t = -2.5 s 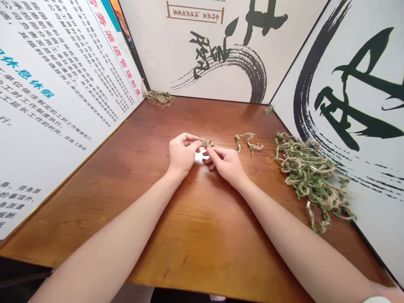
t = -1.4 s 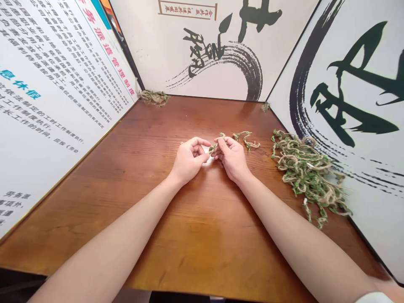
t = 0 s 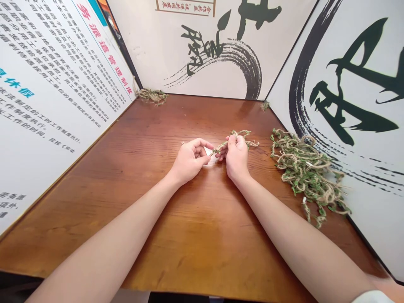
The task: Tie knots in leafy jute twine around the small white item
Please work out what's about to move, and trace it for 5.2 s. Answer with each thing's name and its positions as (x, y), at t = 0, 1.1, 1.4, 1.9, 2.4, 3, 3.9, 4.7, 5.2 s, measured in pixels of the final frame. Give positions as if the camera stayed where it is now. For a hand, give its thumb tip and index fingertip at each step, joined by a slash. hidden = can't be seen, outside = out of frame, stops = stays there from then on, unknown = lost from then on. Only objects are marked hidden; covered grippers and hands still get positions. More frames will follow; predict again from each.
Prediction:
leafy jute twine strand: (218, 149) (211, 147) (208, 148) (206, 145) (206, 141) (206, 142) (205, 142) (204, 151) (209, 151)
left hand: (212, 159)/(212, 150) (208, 153)/(207, 139) (206, 150)/(203, 155) (197, 146)/(199, 150) (196, 138)/(196, 145) (207, 147)/(206, 142) (213, 151)/(205, 150) (206, 153)/(197, 148) (213, 149)/(203, 150)
right hand: (229, 131)/(228, 140) (212, 140)/(214, 144) (209, 141)/(210, 146) (209, 150)/(205, 143) (210, 146)/(210, 148) (208, 151)/(203, 155) (211, 150)/(207, 138) (200, 153)/(206, 153) (201, 153)/(209, 152)

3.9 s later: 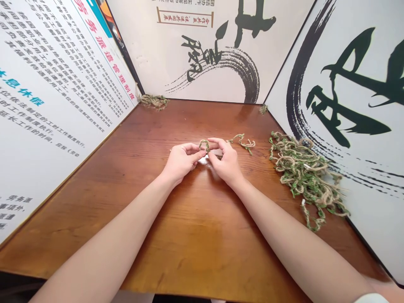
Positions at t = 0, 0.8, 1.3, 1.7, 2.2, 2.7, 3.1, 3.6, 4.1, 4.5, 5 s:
leafy jute twine strand: (205, 146) (204, 154) (208, 155) (203, 155) (202, 151) (201, 150) (199, 154) (197, 153) (196, 155) (201, 155) (203, 151)
left hand: (212, 154)/(204, 154) (205, 156)/(197, 151) (212, 152)/(203, 153) (206, 157)/(199, 154) (205, 147)/(198, 148) (204, 145)/(196, 146) (202, 146)/(195, 147) (195, 144)/(190, 145) (195, 146)/(191, 146) (200, 148)/(195, 148) (198, 147)/(194, 148)
right hand: (210, 153)/(207, 142) (200, 157)/(206, 156) (201, 156)/(209, 155) (207, 156)/(204, 156) (208, 152)/(203, 152) (203, 154)/(205, 157) (205, 157)/(201, 158) (203, 156)/(204, 161) (208, 153)/(199, 154) (208, 147)/(207, 146) (217, 143)/(222, 150)

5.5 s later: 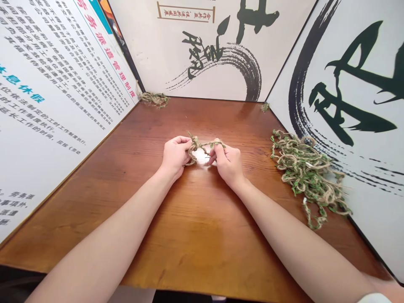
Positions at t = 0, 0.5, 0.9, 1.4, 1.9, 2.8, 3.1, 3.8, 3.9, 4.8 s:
leafy jute twine strand: (201, 146) (203, 145) (206, 141) (205, 142) (209, 147) (211, 146) (212, 146) (213, 146) stops
left hand: (196, 144)/(192, 144) (195, 142)/(191, 142) (198, 141)/(193, 142) (204, 142)/(198, 145) (209, 147)/(204, 150) (210, 147)/(204, 149) (210, 148)/(204, 150) (208, 149)/(205, 149) stops
right hand: (214, 143)/(211, 159) (220, 147)/(221, 133) (226, 144)/(222, 135) (202, 145)/(202, 150) (208, 145)/(209, 144) (213, 138)/(219, 143) (214, 137)/(220, 142) (221, 134)/(225, 140) (222, 133)/(226, 139) (225, 133)/(228, 139)

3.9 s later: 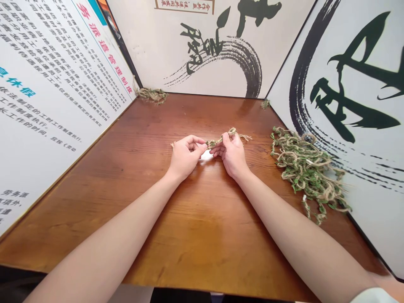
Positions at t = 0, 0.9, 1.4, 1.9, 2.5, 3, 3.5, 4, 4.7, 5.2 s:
leafy jute twine strand: (213, 143) (215, 143) (216, 144) (217, 144) (219, 146) (220, 144) (211, 146) (211, 144) (201, 140) (198, 145)
left hand: (207, 146)/(204, 146) (206, 146)/(204, 147) (206, 148)/(205, 147) (207, 150)/(207, 150) (207, 151)/(206, 151) (203, 149)/(204, 148) (214, 155)/(214, 134) (205, 147)/(208, 150) (192, 135)/(192, 141) (202, 136)/(196, 136)
right hand: (221, 130)/(225, 136) (225, 129)/(227, 136) (228, 130)/(229, 137) (231, 129)/(233, 136) (236, 127)/(237, 137) (238, 133)/(239, 137) (216, 133)/(222, 140) (218, 134)/(225, 146) (207, 146)/(204, 145) (202, 150)/(197, 149)

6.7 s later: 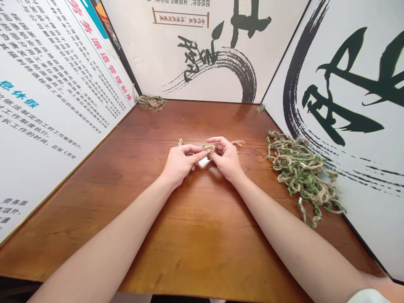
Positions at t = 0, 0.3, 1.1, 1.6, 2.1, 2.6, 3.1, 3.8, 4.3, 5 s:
leafy jute twine strand: (208, 149) (203, 145) (197, 155) (203, 157) (202, 154) (201, 153) (200, 157) (203, 158) (201, 157) (201, 150)
left hand: (210, 154)/(204, 152) (206, 150)/(198, 150) (200, 153)/(190, 151) (203, 155)/(197, 154) (208, 153)/(198, 154) (203, 152)/(195, 153) (197, 156)/(195, 152) (201, 157)/(195, 152) (196, 156)/(190, 150) (195, 157)/(192, 152)
right hand: (206, 150)/(208, 143) (207, 150)/(206, 148) (197, 162)/(199, 151) (197, 159)/(205, 159) (201, 157)/(205, 155) (203, 152)/(201, 153) (200, 158)/(198, 157) (207, 155)/(203, 153) (206, 158)/(214, 160) (214, 141)/(211, 148)

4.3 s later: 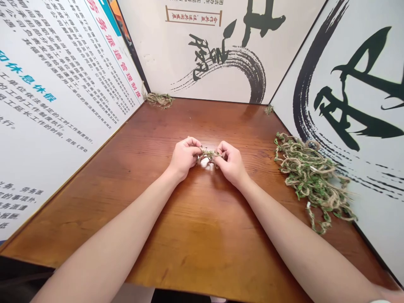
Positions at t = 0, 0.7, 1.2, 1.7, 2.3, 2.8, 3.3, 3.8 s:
leafy jute twine strand: (209, 156) (210, 149) (213, 149) (210, 148) (215, 148) (216, 148) stops
left hand: (204, 154)/(198, 148) (203, 155)/(200, 150) (207, 150)/(201, 145) (210, 153)/(206, 146) (213, 153)/(210, 148) (213, 154)/(211, 149) stops
right hand: (214, 157)/(222, 159) (223, 140)/(220, 147) (224, 140)/(229, 155) (208, 148)/(209, 151) (218, 139)/(222, 144) (224, 134)/(228, 142) (228, 133)/(231, 142) (232, 134)/(234, 142)

